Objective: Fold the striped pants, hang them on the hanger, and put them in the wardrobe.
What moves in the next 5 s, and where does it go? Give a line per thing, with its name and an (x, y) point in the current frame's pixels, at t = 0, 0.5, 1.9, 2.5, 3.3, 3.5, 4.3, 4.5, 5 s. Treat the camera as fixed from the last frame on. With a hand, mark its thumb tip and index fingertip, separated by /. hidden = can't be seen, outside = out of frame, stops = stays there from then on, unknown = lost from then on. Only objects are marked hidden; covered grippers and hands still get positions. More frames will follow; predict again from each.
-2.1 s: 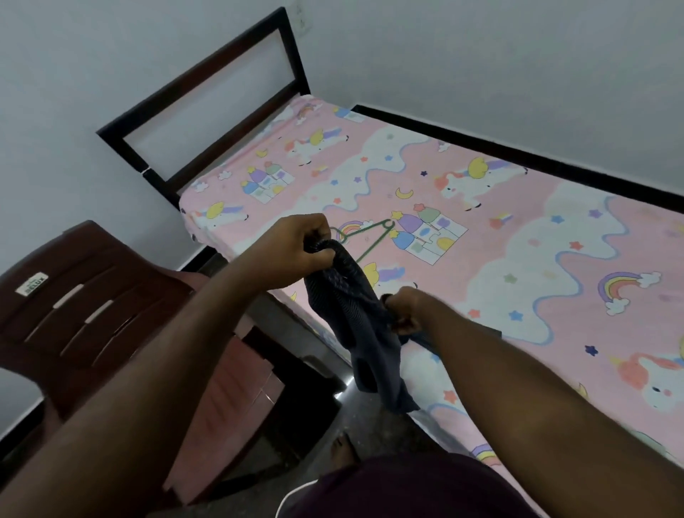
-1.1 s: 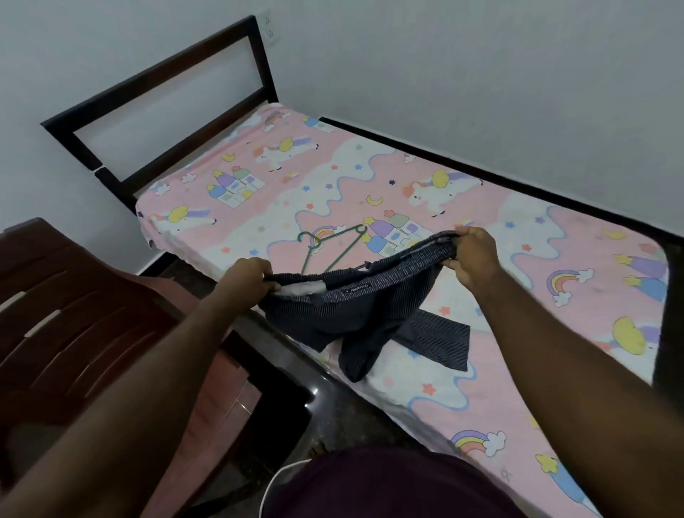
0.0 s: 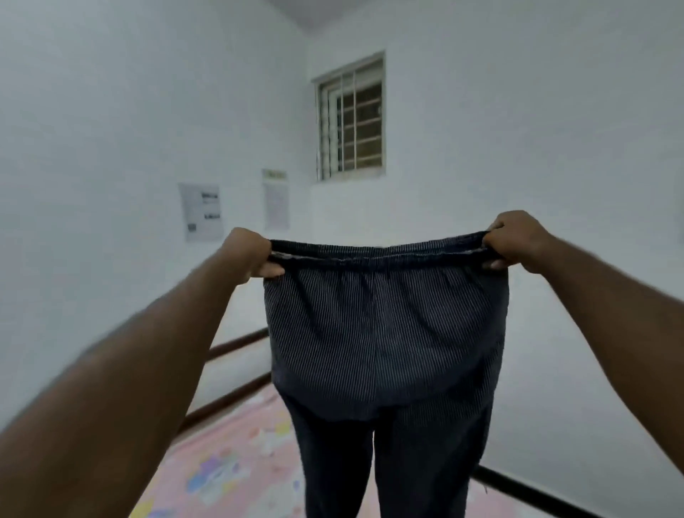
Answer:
dark striped pants: (385, 374) (395, 333) (402, 361) (404, 373) (383, 408) (384, 414) (395, 383) (404, 319) (453, 271)
left hand: (272, 246)/(272, 245) (266, 187)/(269, 185) (380, 241)/(381, 246) (370, 251)/(374, 254) (361, 270)/(365, 269) (335, 289)/(338, 289) (322, 221)/(325, 230) (344, 149)/(349, 171) (407, 91)/(362, 104)
right hand: (491, 244)/(487, 245) (517, 193)/(506, 189) (393, 236)/(382, 226) (425, 283)/(430, 276) (428, 328)/(420, 341) (423, 306)/(428, 310) (409, 235)/(422, 243) (413, 178)/(421, 163) (427, 112)/(440, 109)

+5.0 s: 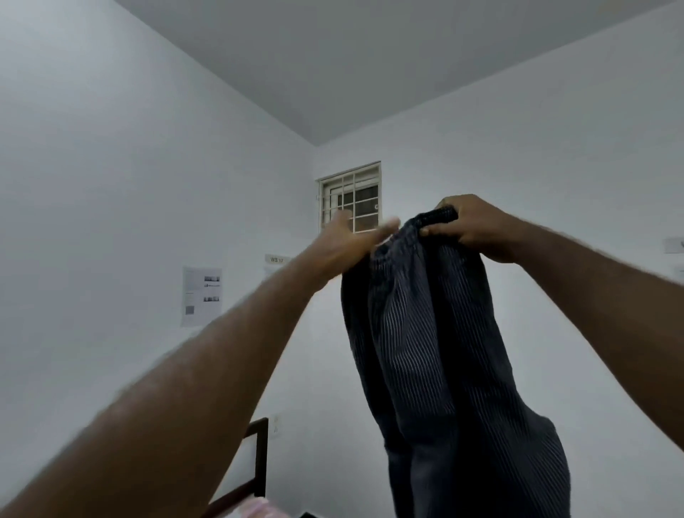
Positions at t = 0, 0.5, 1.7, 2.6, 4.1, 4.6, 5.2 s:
dark striped pants: (454, 385) (451, 382) outside (640, 469) outside outside outside
left hand: (401, 221)/(362, 222) (417, 268)/(398, 267) (426, 391)/(412, 384) (535, 344)/(530, 337) outside outside outside
right hand: (420, 233)/(430, 229) (441, 237)/(440, 229) (492, 378)/(505, 376) (660, 345)/(674, 337) outside outside outside

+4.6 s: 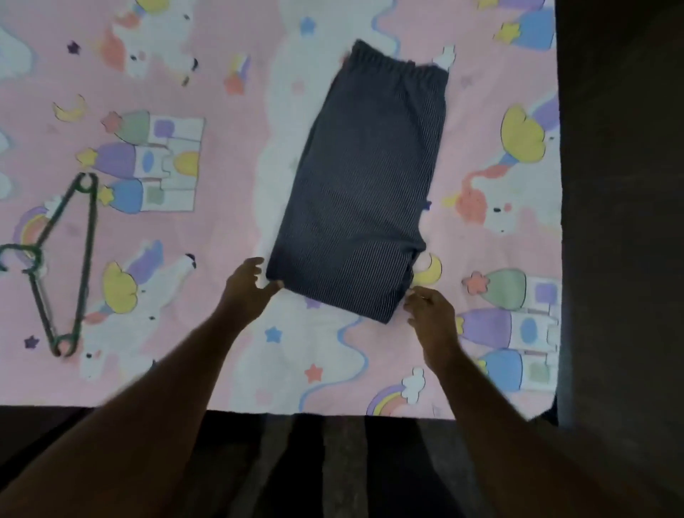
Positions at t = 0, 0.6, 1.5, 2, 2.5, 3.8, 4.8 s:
dark striped pants: (363, 187) (353, 204) (357, 214) (355, 221) (352, 209) (382, 132) (229, 286)
left hand: (282, 284)/(261, 265) (284, 274)/(262, 277) (283, 274)/(279, 273) (283, 273)/(262, 286) (268, 270)/(251, 271) unknown
right hand: (405, 293)/(405, 292) (395, 269)/(408, 258) (421, 277)/(418, 279) (377, 303)/(385, 316) (377, 313)/(381, 319) unknown

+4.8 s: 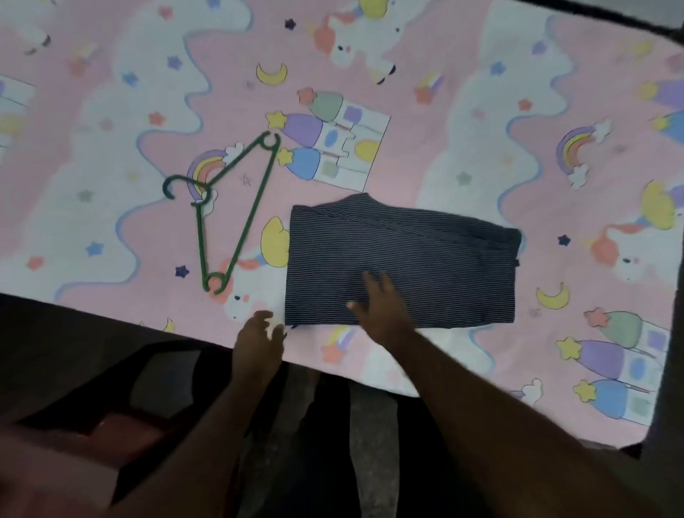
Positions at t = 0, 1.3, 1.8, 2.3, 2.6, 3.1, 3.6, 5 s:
dark striped pants: (401, 265) (401, 265) (401, 265) (399, 266) (405, 264) (410, 263) (436, 261) (455, 262)
green plastic hanger: (228, 207) (233, 209) (287, 256) (289, 257) (292, 261) (310, 253) (363, 248) (382, 266)
left hand: (280, 327)/(272, 319) (228, 269)/(226, 263) (301, 316)/(298, 312) (303, 277)/(291, 264) (317, 291)/(315, 288) (291, 281)/(294, 276) (345, 276)/(349, 272) (367, 302)/(368, 290)
right hand: (348, 301)/(368, 272) (331, 308)/(337, 283) (332, 307)/(336, 273) (317, 282)/(324, 268) (304, 256)/(316, 250) (320, 243)/(327, 255) (457, 232)/(441, 237) (503, 272)/(523, 259)

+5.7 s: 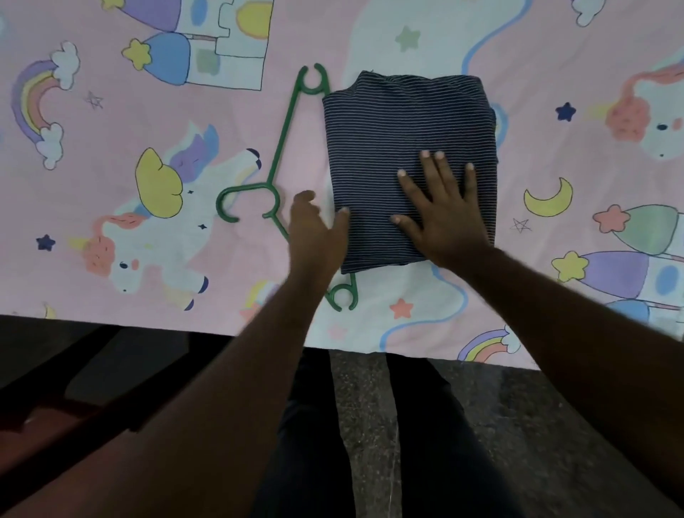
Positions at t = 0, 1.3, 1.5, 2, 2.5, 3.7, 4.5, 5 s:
dark striped pants: (411, 169) outside hidden hidden hidden hidden hidden hidden
left hand: (343, 209)/(312, 196) outside unknown

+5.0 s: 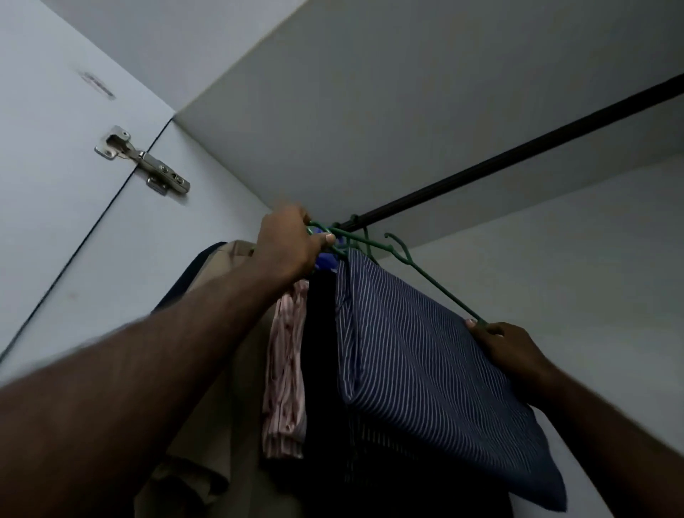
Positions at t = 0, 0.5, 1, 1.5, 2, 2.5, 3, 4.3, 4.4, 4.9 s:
dark striped pants: (438, 374) (409, 327) (398, 349) (394, 337) (393, 329) (399, 330) (392, 333) (394, 339) (392, 341) (388, 349)
green plastic hanger: (401, 265) (389, 232) (367, 242) (365, 225) (365, 225) (365, 225) (365, 225) (392, 263) (395, 263) (390, 250)
left hand: (335, 232)/(313, 236) (341, 191)/(316, 185) (318, 220)/(284, 211) (328, 275)/(312, 292) (426, 454)/(397, 431) (425, 414)/(407, 410) (395, 410)/(398, 410) (345, 379)/(339, 325) (342, 383)/(338, 338) (364, 376)/(344, 341)
right hand: (466, 318)/(472, 332) (438, 285)/(437, 307) (424, 298)/(425, 315) (446, 312)/(461, 310) (414, 376)/(415, 366) (441, 371)/(415, 382) (433, 454)/(421, 416) (501, 417)/(478, 412) (492, 440)/(471, 427) (466, 428)/(493, 406)

